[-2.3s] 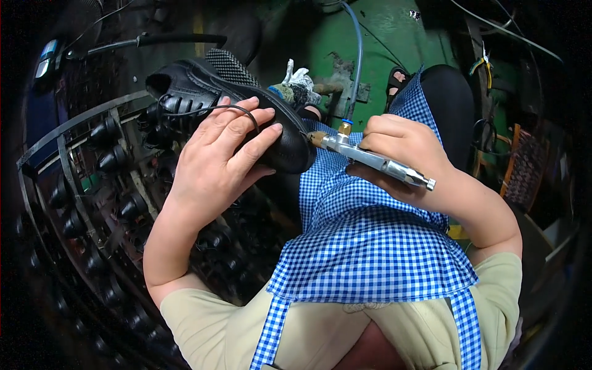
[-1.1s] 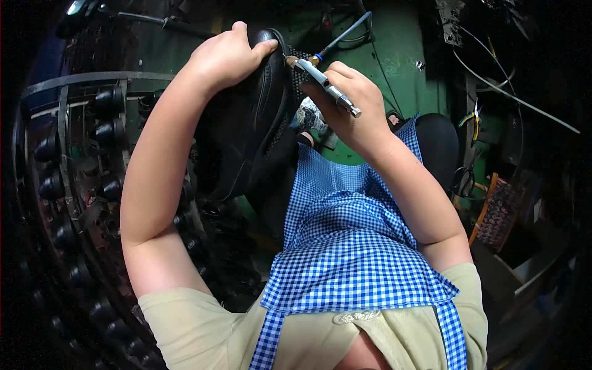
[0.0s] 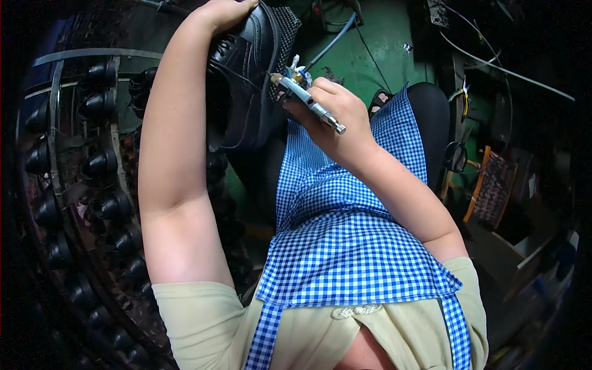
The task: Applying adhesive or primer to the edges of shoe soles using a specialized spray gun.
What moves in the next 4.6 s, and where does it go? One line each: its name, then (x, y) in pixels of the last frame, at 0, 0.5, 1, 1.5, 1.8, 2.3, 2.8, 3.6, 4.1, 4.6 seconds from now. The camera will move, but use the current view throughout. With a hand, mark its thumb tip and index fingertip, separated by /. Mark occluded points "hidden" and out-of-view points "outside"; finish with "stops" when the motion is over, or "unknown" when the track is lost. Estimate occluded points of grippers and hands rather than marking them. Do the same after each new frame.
silver spray gun with blue hose: (307, 100) (367, 74) (329, 48) (313, 14) (310, 12) (320, 12) (306, 31) (332, 96) (329, 102) (314, 102)
black leather lace-up shoe: (245, 79) (243, 70) (229, 107) hidden outside outside hidden hidden hidden hidden
black leather lace-up shoe: hidden hidden hidden hidden hidden hidden (132, 206) (235, 75) (227, 78) (226, 78)
swivel shoe stand with textured pad: (285, 37) (273, 40) (273, 40) (273, 40) (273, 40) (273, 40) (273, 40) (273, 40) (273, 40) (268, 90)
left hand: (255, 0)/(217, 3) (202, 15)/(188, 10) (219, 169)/(206, 167) outside unknown
right hand: (291, 107)/(304, 105) (348, 81)/(354, 73) (314, 57)/(314, 48) (299, 25)/(310, 7) (304, 21)/(309, 6) (312, 18)/(314, 5) (300, 43)/(296, 30) (334, 106)/(336, 94) (310, 114)/(318, 106) (296, 117)/(304, 109)

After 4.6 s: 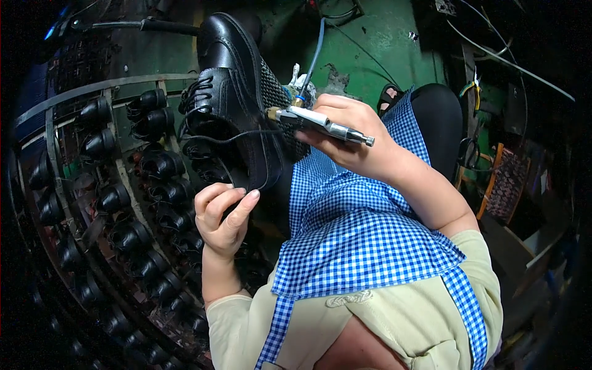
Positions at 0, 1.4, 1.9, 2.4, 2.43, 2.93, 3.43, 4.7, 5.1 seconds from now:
silver spray gun with blue hose: (319, 124) (366, 174) (385, 151) (365, 72) (362, 67) (331, 55) (314, 92) (336, 120) (358, 143)
black leather lace-up shoe: (236, 104) (241, 110) (254, 106) (274, 98) (273, 98) (245, 109) (238, 108) (238, 115) (241, 113)
swivel shoe stand with textured pad: (278, 106) (288, 101) (288, 75) (279, 104) (279, 106) (273, 127) (274, 119) (270, 86) (272, 88)
left hand: (247, 196)/(259, 193) (278, 178)/(287, 158) (304, 129)/(307, 95) (300, 33)/(270, 15) (296, 28)/(266, 12) (258, 9)/(224, 7) (240, 8)/(206, 12) (249, 187)/(268, 170) (265, 188)/(291, 159)
right hand: (304, 140)/(311, 131) (346, 189)/(364, 182) (362, 165)/(378, 159) (342, 84)/(351, 81) (337, 78)/(347, 77) (308, 68)/(322, 69) (296, 102)/(314, 101) (317, 132)/(326, 125) (339, 157)/(344, 146)

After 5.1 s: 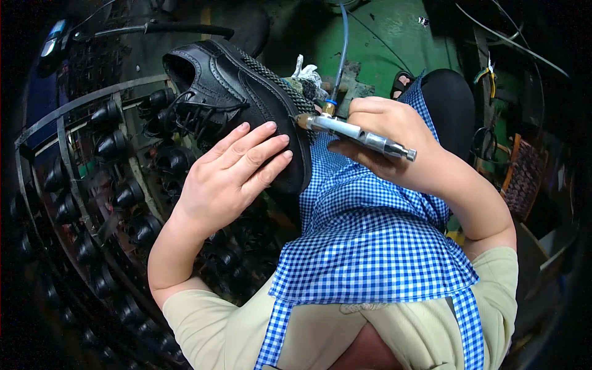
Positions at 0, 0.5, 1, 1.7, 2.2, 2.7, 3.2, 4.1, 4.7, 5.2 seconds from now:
silver spray gun with blue hose: (356, 135) (390, 160) (412, 147) (344, 41) (310, 54) (309, 75) (308, 96) (379, 60) (327, 38) (318, 11)
black leather lace-up shoe: (240, 109) (249, 110) (261, 99) (261, 83) (249, 92) (254, 87) (254, 84) (246, 79) (118, 306) (145, 362)
swivel shoe stand with textured pad: (273, 81) (294, 82) (292, 53) (281, 98) (277, 114) (281, 103) (287, 104) (230, 129) stops
left hand: (264, 182)/(288, 153) (282, 169)/(300, 125) (304, 127)/(296, 77) (279, 19)/(239, 16) (252, 11)/(215, 12) (250, 9)/(211, 12) (249, 11)/(212, 14) (228, 150)/(220, 141) (191, 333)/(192, 345) (132, 366)/(135, 366)
right hand: (336, 150)/(342, 138) (372, 176)/(387, 161) (389, 159)/(408, 148) (318, 52)/(340, 53) (292, 60)/(309, 59) unknown

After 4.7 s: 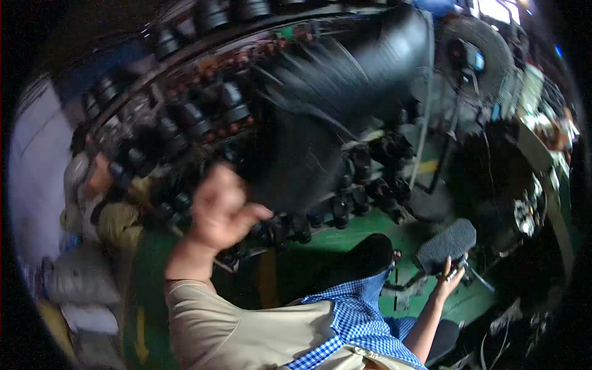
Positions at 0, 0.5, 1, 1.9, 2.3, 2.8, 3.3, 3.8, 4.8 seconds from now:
silver spray gun with blue hose: (456, 270) (467, 256) (466, 261) (462, 272) (448, 267) (432, 294) (452, 293) (446, 291) (426, 319)
black leather lace-up shoe: (328, 111) (126, 67) (115, 69) hidden hidden hidden hidden hidden hidden
black leather lace-up shoe: hidden (161, 38) (162, 39) (219, 34) (450, 224) (440, 240) (436, 238) (435, 237) (441, 243)
swivel shoe stand with textured pad: (446, 245) (446, 245) (446, 245) (446, 245) (446, 245) (446, 245) (446, 245) (443, 270) (449, 272)
left hand: (262, 205)/(235, 201) (126, 45)/(121, 47) (156, 19)/(148, 25) (157, 46)/(158, 41) (438, 241)/(433, 238) (398, 271)/(419, 272) (396, 269)/(415, 277) (393, 267)/(414, 274) (417, 269)/(429, 277)
right hand: (449, 259)/(458, 257) (462, 254)/(470, 252) (459, 261)/(466, 257) (457, 271)/(465, 265) (440, 265)/(447, 261) (429, 298)/(436, 297) (442, 288)/(445, 292) (438, 286)/(442, 291) (418, 313)/(423, 318)

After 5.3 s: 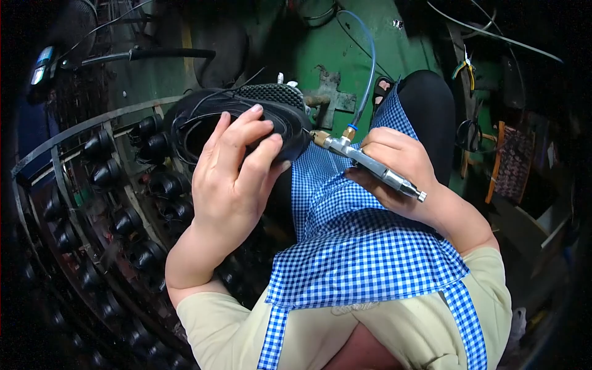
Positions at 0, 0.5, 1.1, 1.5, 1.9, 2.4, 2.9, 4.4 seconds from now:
silver spray gun with blue hose: (370, 164) (332, 71) (286, 79) (281, 121) (298, 151) (299, 151) (319, 138) (372, 87)
black leather lace-up shoe: (239, 125) (247, 109) (224, 126) (219, 129) (221, 127) (215, 129) (220, 133) (259, 86)
swivel shoe stand with textured pad: (273, 94) (262, 114) (256, 126) (250, 88) (249, 94) (241, 117) (238, 120) hidden
left hand: (278, 161)/(279, 136) (250, 42)/(220, 36) (208, 32)/(180, 40) (200, 35)/(173, 42) (193, 38)/(172, 49) (214, 206)/(217, 192) (238, 199)/(255, 183) (283, 87)/(257, 60)
right hand: (347, 179)/(362, 169) (306, 88)/(322, 84) (267, 91)/(285, 88) (268, 130)/(279, 124) (287, 164)/(298, 155) (285, 163)/(298, 153) (305, 158)/(307, 150) (349, 104)/(358, 96)

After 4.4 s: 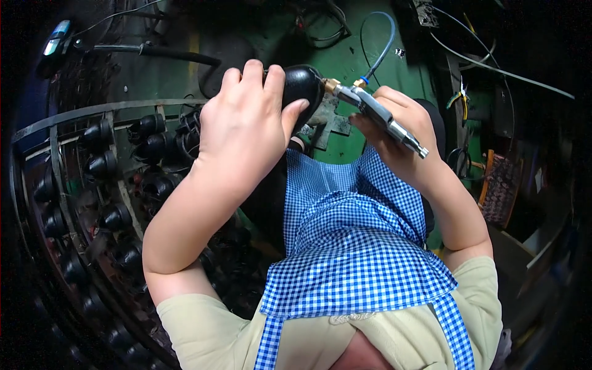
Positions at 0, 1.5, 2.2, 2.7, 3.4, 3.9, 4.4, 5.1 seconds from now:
silver spray gun with blue hose: (376, 113) (303, 132) (334, 111) (305, 126) (313, 146) (302, 92) (316, 91) (310, 67)
black leather lace-up shoe: (273, 100) (239, 121) (235, 117) (229, 123) (228, 126) (234, 120) (136, 245) (105, 364)
swivel shoe stand with textured pad: hidden (272, 150) (270, 139) (251, 155) stops
left hand: (295, 103)/(274, 75) (239, 38)/(202, 47) (224, 52)/(207, 63) (238, 198)/(227, 187) (262, 192)/(244, 189) (265, 189)/(250, 183) (202, 297)/(186, 297) (96, 368)/(93, 366)
right hand: (354, 126)/(362, 120) (288, 142)/(297, 137) (318, 119)/(326, 111) (306, 131)/(306, 118) (297, 157)/(302, 142) (279, 108)/(295, 90) (296, 100)/(305, 80) (301, 79)/(301, 63)

